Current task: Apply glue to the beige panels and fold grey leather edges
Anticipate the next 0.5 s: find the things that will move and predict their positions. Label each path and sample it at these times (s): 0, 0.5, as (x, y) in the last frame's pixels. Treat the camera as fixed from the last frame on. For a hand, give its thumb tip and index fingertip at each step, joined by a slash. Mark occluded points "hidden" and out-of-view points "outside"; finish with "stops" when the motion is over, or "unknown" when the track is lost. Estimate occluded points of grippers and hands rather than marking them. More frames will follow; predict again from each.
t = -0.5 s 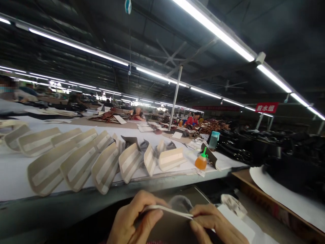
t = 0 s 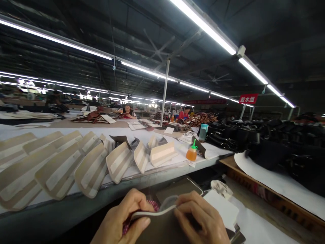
grey leather flap with plastic-wrapped handle: (160, 225) (165, 230)
right hand: (179, 209)/(177, 220) (165, 212)/(166, 220)

